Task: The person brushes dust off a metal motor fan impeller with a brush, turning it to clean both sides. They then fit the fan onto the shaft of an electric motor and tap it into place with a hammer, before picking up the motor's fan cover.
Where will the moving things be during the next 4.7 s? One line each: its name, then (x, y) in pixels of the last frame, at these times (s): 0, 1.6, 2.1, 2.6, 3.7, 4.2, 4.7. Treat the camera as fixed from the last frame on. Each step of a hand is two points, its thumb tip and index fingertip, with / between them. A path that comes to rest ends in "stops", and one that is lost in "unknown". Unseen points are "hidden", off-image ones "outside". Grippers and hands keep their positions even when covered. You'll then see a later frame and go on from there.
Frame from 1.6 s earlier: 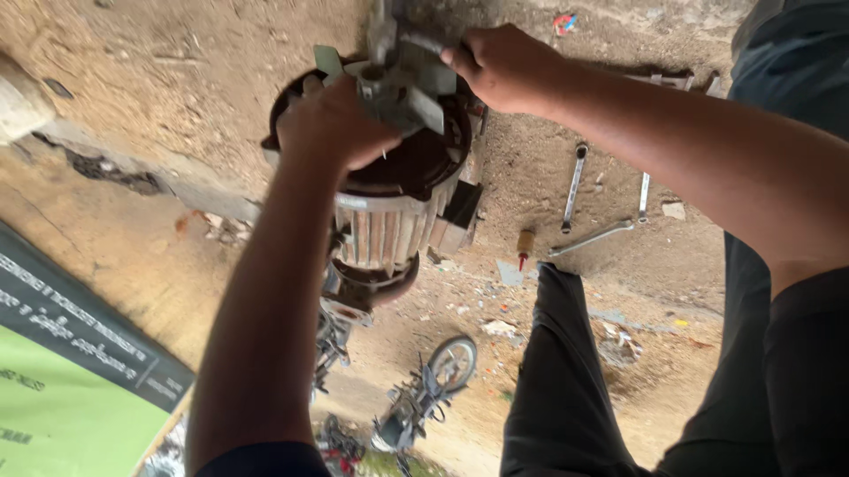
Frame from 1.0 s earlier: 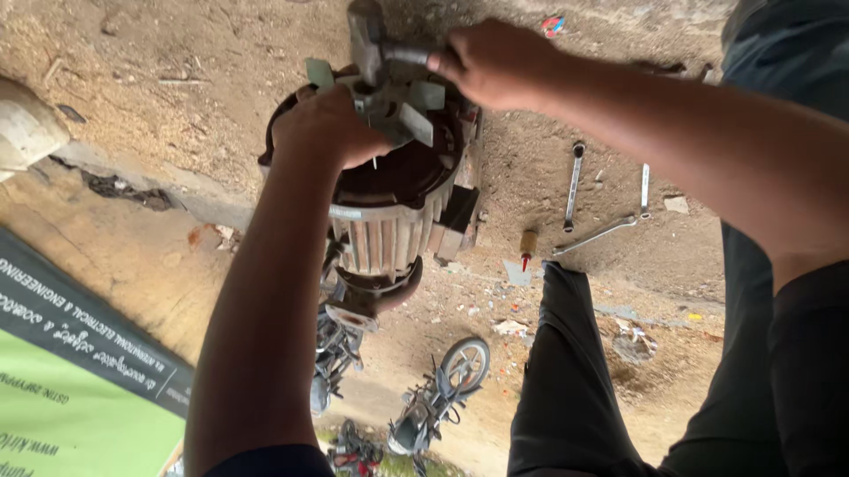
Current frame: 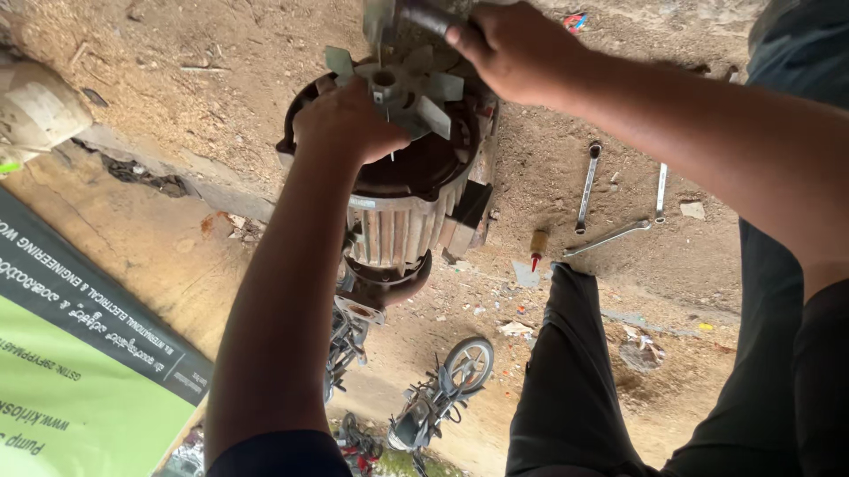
grey metal fan impeller: (391, 93) hidden hidden (416, 89) hidden hidden (413, 96)
steel hammer: (424, 16) (511, 5) (482, 23) outside outside outside outside
right hand: (450, 35)/(475, 61) (517, 18)/(551, 34) (494, 35)/(523, 57) (511, 1)/(534, 27) outside/(528, 19) (508, 18)/(531, 34) outside/(538, 23)

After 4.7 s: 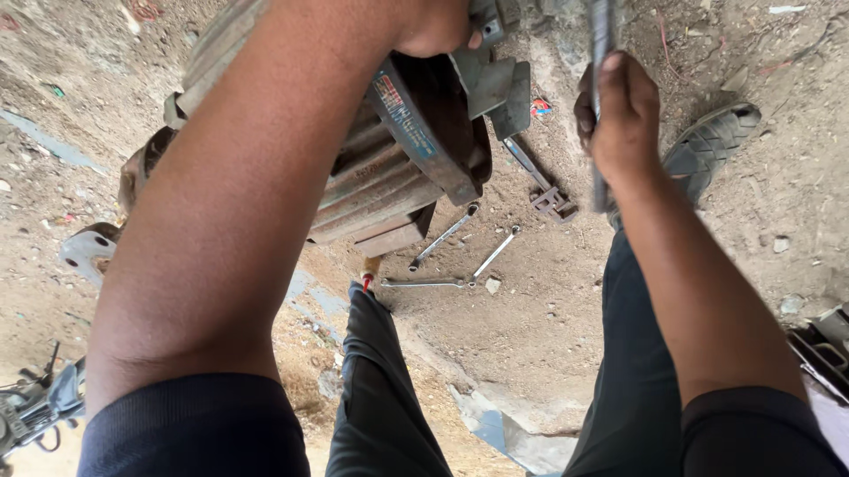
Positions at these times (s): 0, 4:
right hand: (614, 64)/(587, 95) (596, 32)/(574, 87)

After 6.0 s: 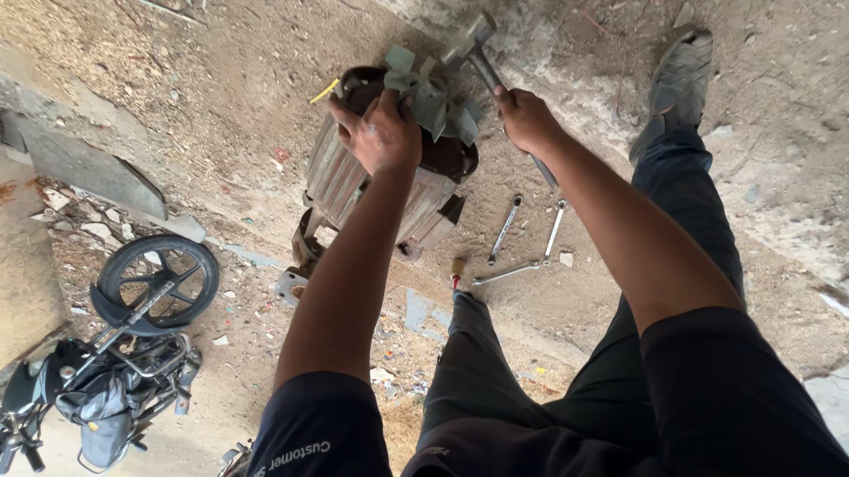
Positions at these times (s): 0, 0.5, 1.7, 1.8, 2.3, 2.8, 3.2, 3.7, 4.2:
grey metal fan impeller: (428, 97) (425, 96) (474, 42) (476, 43) (437, 74) (419, 98) (426, 97) (426, 98) (430, 68)
steel hammer: (494, 82) (518, 79) (613, 117) (613, 116) (612, 115) (583, 128) (573, 137) (567, 142) (565, 148)
left hand: (406, 102)/(398, 92) (408, 103)/(398, 94) (420, 15)/(428, 30) (420, 17)/(428, 34) (418, 56)/(409, 53) (399, 98)/(392, 95) (408, 102)/(400, 97) (407, 96)/(399, 87) (394, 60)/(386, 70)
right hand: (481, 72)/(491, 114) (515, 77)/(520, 119) (602, 120)/(586, 153) (600, 120)/(587, 152) (595, 119)/(587, 150) (567, 136)/(570, 164) (550, 145)/(563, 169) (542, 153)/(556, 173) (542, 164)/(557, 180)

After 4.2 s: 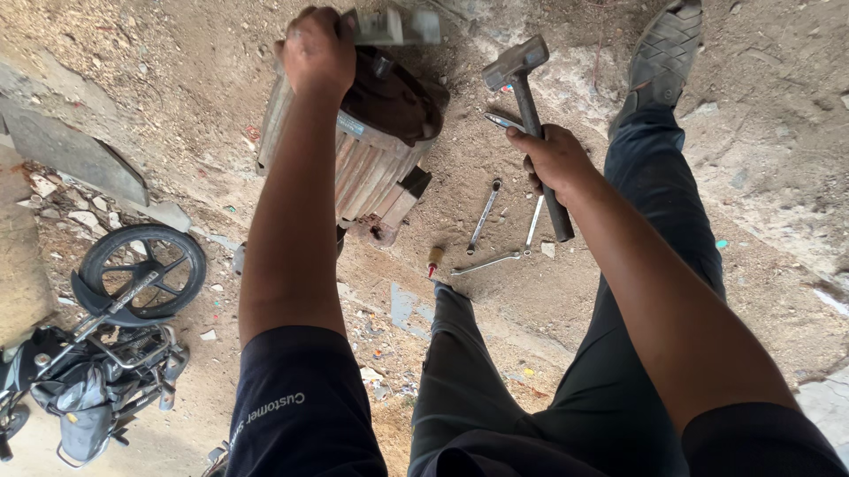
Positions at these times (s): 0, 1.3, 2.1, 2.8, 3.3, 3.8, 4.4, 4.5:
grey metal fan impeller: (390, 27) (314, 13) (319, 23) (324, 40) (328, 18) outside (355, 5) (352, 9)
steel hammer: (528, 110) (412, 103) stops
left hand: (349, 16)/(343, 28) (295, 21)/(303, 34) (283, 24)/(305, 48) (290, 30)/(302, 43) (276, 26)/(297, 35) (254, 20)/(290, 31) (258, 24)/(289, 26) (259, 25)/(289, 25)
right hand: (507, 132)/(525, 150) (430, 58)/(439, 78) (379, 68)/(389, 62) (399, 65)/(392, 51) (397, 26)/(406, 22) unknown

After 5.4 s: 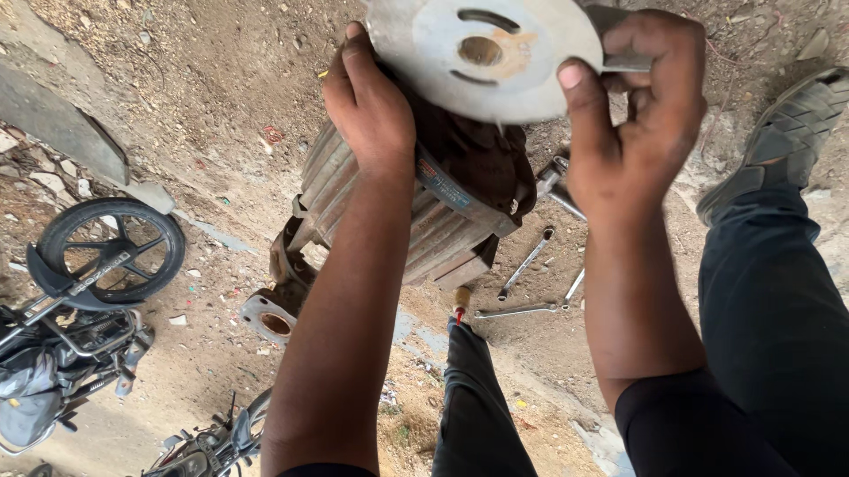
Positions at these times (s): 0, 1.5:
grey metal fan impeller: (480, 52) (496, 17)
left hand: (349, 29)/(385, 39) (427, 30)/(422, 37)
right hand: (567, 66)/(608, 54) (541, 86)/(551, 66)

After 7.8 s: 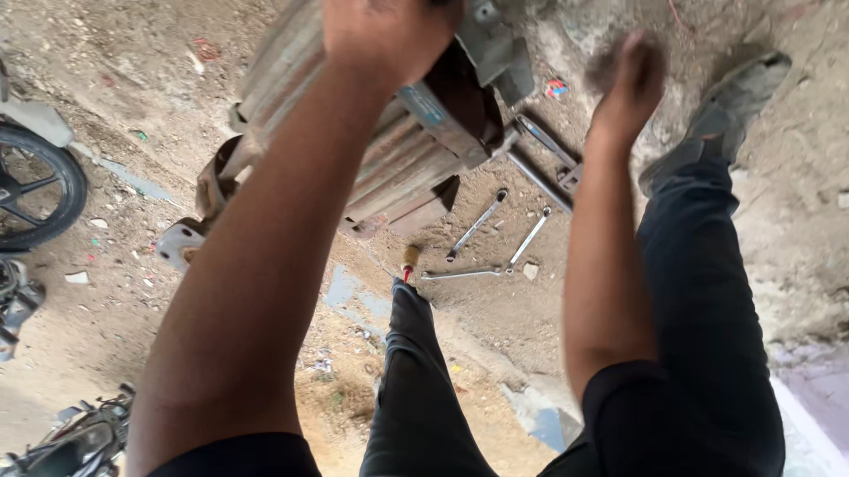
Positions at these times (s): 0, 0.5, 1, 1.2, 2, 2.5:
grey metal fan impeller: hidden hidden (484, 40) (470, 14) stops
steel hammer: (531, 174) (531, 174) (513, 170) (555, 158) (547, 16) (530, 14)
right hand: (610, 42)/(602, 55) (497, 180)/(539, 176) (504, 180)/(514, 164) (540, 174)/(553, 164) (552, 36)/(545, 74) (542, 31)/(540, 72)

